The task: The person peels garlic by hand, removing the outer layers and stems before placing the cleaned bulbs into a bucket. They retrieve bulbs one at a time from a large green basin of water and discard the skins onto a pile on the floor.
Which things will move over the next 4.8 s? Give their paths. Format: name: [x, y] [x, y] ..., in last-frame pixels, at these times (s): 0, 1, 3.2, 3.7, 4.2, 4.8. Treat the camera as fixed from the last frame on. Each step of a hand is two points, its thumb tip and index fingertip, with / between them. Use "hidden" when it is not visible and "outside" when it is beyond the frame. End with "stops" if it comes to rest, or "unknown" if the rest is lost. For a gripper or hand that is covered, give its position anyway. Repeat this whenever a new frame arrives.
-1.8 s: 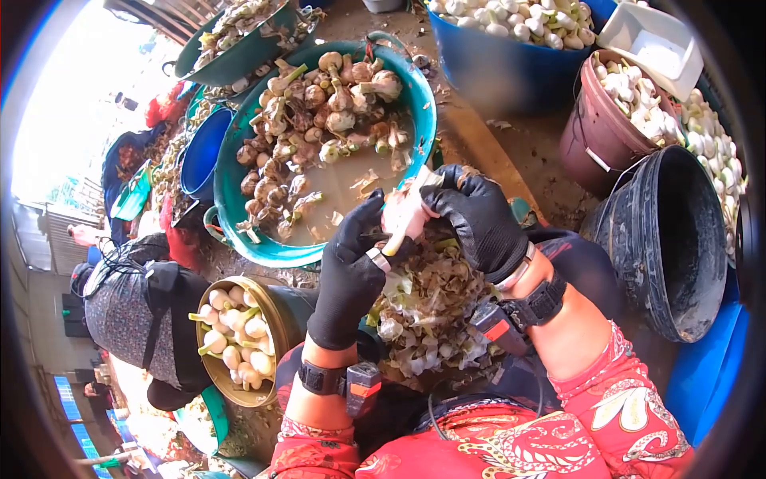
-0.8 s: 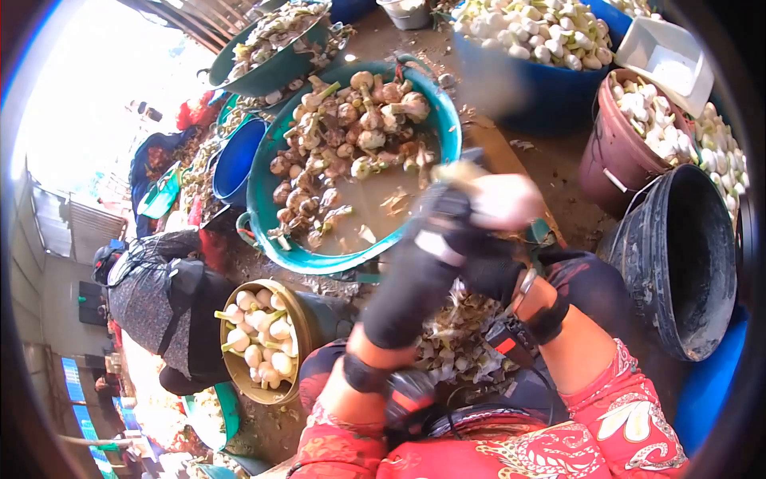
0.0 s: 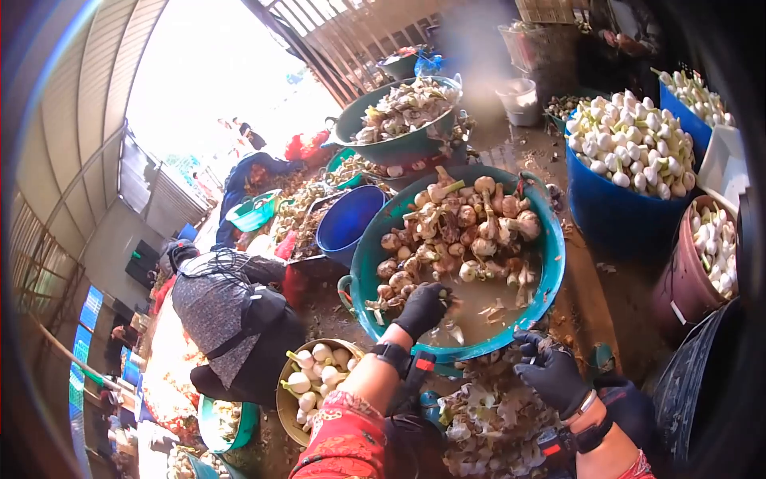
garlic bulb: [448, 299] [514, 356] [442, 323] [463, 339] hidden hidden
left hand: [449, 300]/[451, 293] [497, 353]/[504, 341] [444, 337]/[436, 319] [437, 348]/[443, 337] [404, 331]/[404, 325] [436, 308]/[436, 316]
right hand: [519, 370]/[516, 348] [499, 374]/[518, 339] [604, 309]/[585, 298] [547, 340]/[541, 331] [534, 344]/[529, 335] [504, 363]/[505, 336]

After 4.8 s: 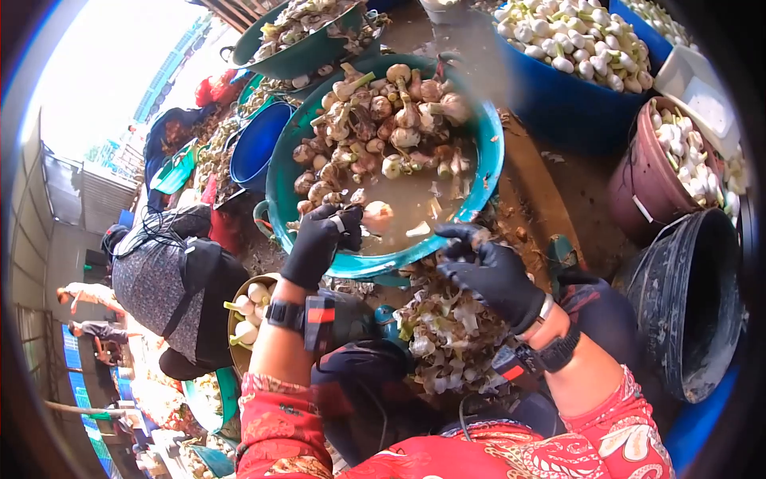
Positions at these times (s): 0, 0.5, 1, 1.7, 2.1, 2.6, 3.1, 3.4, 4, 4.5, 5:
garlic bulb: [377, 217] [449, 259] [460, 256] [457, 308] [462, 277] [424, 258] [448, 262] [449, 262] [434, 244] [420, 259] hidden
left hand: [353, 212]/[356, 222] [423, 256]/[431, 249] [432, 252]/[440, 255] [444, 290]/[446, 262] [441, 276]/[445, 253] [408, 265]/[405, 241] [429, 263]/[428, 235] [424, 259]/[424, 237] [424, 255]/[418, 238] [390, 247]/[394, 245] [311, 257]/[308, 250]
right hand: [445, 267]/[440, 233] [440, 279]/[436, 242] [470, 248]/[454, 237] [463, 282]/[434, 288] [474, 247]/[445, 256] [456, 318]/[458, 312] [471, 268]/[469, 252] [470, 293]/[474, 287] [458, 263]/[453, 238] [471, 255]/[466, 247] [457, 265]/[449, 258]

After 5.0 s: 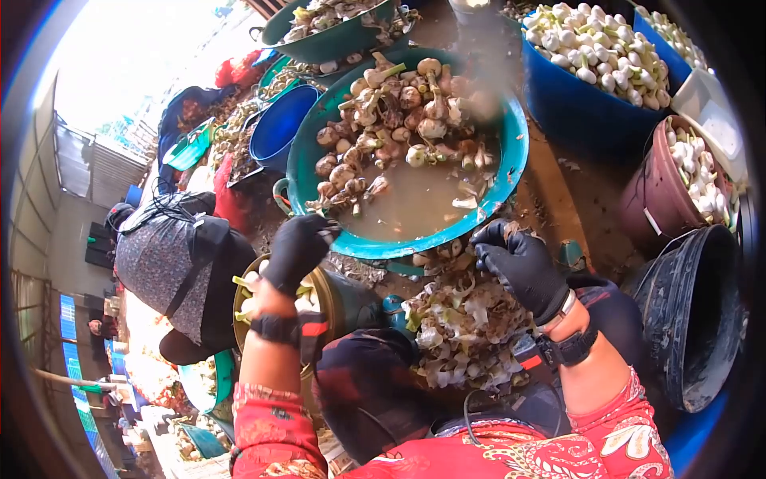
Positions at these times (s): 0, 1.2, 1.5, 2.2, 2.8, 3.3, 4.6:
garlic bulb: hidden [470, 237] [481, 234] [488, 255] [443, 246] [467, 267] hidden
left hand: [334, 233]/[330, 227] [454, 237]/[451, 226] [459, 241]/[463, 231] [461, 252]/[465, 229] [426, 236]/[434, 231] [442, 248]/[448, 226] [411, 229]/[415, 218]
right hand: [482, 249]/[475, 243] [463, 267]/[465, 216] [479, 247]/[479, 212] [502, 233]/[490, 250] [491, 299]/[487, 288] [507, 229]/[507, 224] [482, 301]/[472, 288]

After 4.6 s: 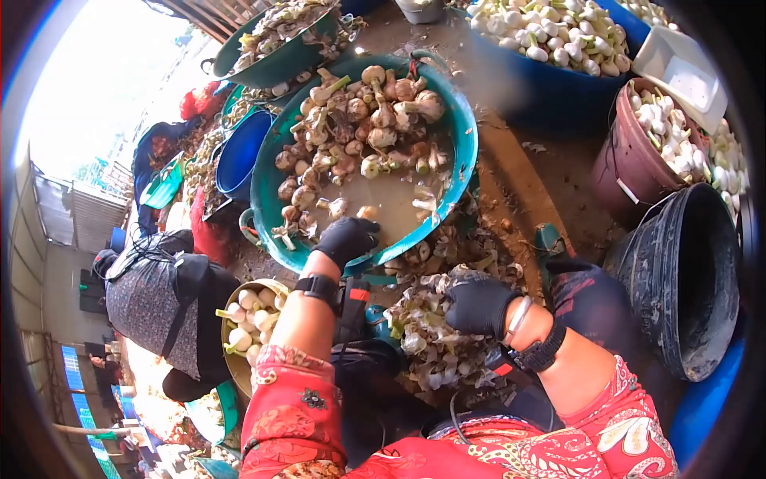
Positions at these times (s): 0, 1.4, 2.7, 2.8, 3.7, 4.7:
garlic bulb: [366, 216] [436, 258] [415, 254] [426, 255] [408, 252] [254, 333]
left hand: [372, 242]/[376, 230] [410, 262]/[415, 250] [392, 258]/[398, 243] [400, 258]/[406, 241] [390, 256]/[393, 243] [232, 304]/[236, 305]
right hand: [447, 305]/[437, 294] [448, 237]/[424, 243] [447, 266]/[441, 247] [440, 269]/[434, 240] [452, 279]/[443, 275] [450, 307]/[452, 300]

